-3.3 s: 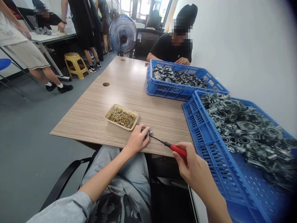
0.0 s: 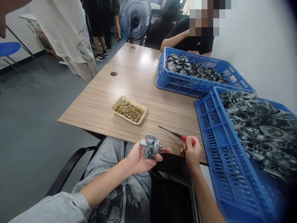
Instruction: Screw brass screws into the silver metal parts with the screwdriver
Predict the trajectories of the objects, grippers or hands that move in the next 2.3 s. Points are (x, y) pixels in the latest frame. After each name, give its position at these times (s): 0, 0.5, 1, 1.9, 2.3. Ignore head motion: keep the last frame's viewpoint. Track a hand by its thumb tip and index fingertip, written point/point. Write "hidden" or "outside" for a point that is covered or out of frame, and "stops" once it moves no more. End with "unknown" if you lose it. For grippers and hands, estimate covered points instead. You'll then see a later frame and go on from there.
red-handled screwdriver: (180, 136) (181, 137) (182, 139) (171, 146) hidden
silver metal part: (151, 147) (152, 147) (152, 134) (161, 144) (170, 146)
left hand: (151, 141)/(159, 144) (150, 139)/(156, 140) (153, 136)/(155, 130) (161, 145)/(166, 141) (170, 146)/(176, 141)
right hand: (188, 136)/(186, 141) (187, 136)/(186, 140) (191, 137)/(186, 140) (174, 147)/(171, 147) (166, 150)/(166, 140)

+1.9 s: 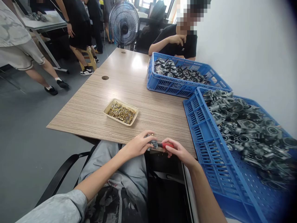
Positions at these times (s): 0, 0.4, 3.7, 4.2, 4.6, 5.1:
red-handled screwdriver: (162, 145) hidden (235, 142) (202, 138) (180, 135) (159, 132)
silver metal part: (153, 143) (162, 145) hidden hidden hidden hidden
left hand: (152, 144)/(158, 140) (162, 145)/(166, 139) (151, 136)/(154, 135) (153, 139)/(154, 138) (151, 134)/(153, 129) (152, 136)/(148, 118)
right hand: (165, 145)/(162, 145) (158, 149)/(158, 139) (223, 121)/(226, 127) unknown

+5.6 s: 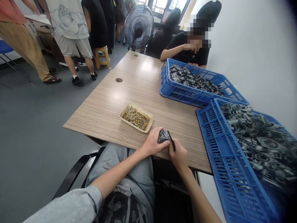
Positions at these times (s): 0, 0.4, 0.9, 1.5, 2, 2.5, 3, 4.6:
red-handled screwdriver: (173, 144) (179, 145) (189, 143) (190, 143) (190, 143) (189, 143) (188, 143) hidden
left hand: (169, 142)/(165, 128) (171, 145)/(166, 129) (168, 146)/(167, 131) (161, 140)/(163, 132) (129, 116)/(131, 116) (130, 116)/(133, 117) (144, 118)/(147, 117) (169, 141)/(169, 140)
right hand: (170, 143)/(168, 138) (175, 143)/(174, 139) (183, 141)/(183, 141) stops

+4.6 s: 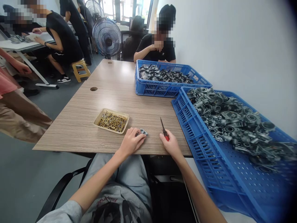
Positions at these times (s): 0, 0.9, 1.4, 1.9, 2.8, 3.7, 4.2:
left hand: (144, 137)/(145, 136) (142, 136)/(144, 135) (142, 136)/(144, 133) (141, 135)/(143, 130) stops

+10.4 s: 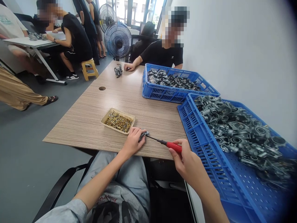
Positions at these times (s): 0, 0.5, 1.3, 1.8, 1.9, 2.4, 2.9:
red-handled screwdriver: (166, 144) (166, 144) (167, 143) (166, 144) (166, 143) (169, 141) (171, 137)
right hand: (171, 147)/(173, 145) (170, 147)/(173, 147) (170, 147)/(172, 145) (169, 147)/(171, 145) (169, 146)/(173, 146) (172, 141)/(176, 142) (174, 135)/(175, 138)

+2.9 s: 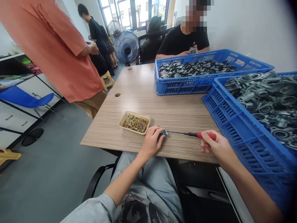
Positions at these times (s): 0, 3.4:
left hand: (164, 135)/(165, 130) (166, 142)/(169, 145)

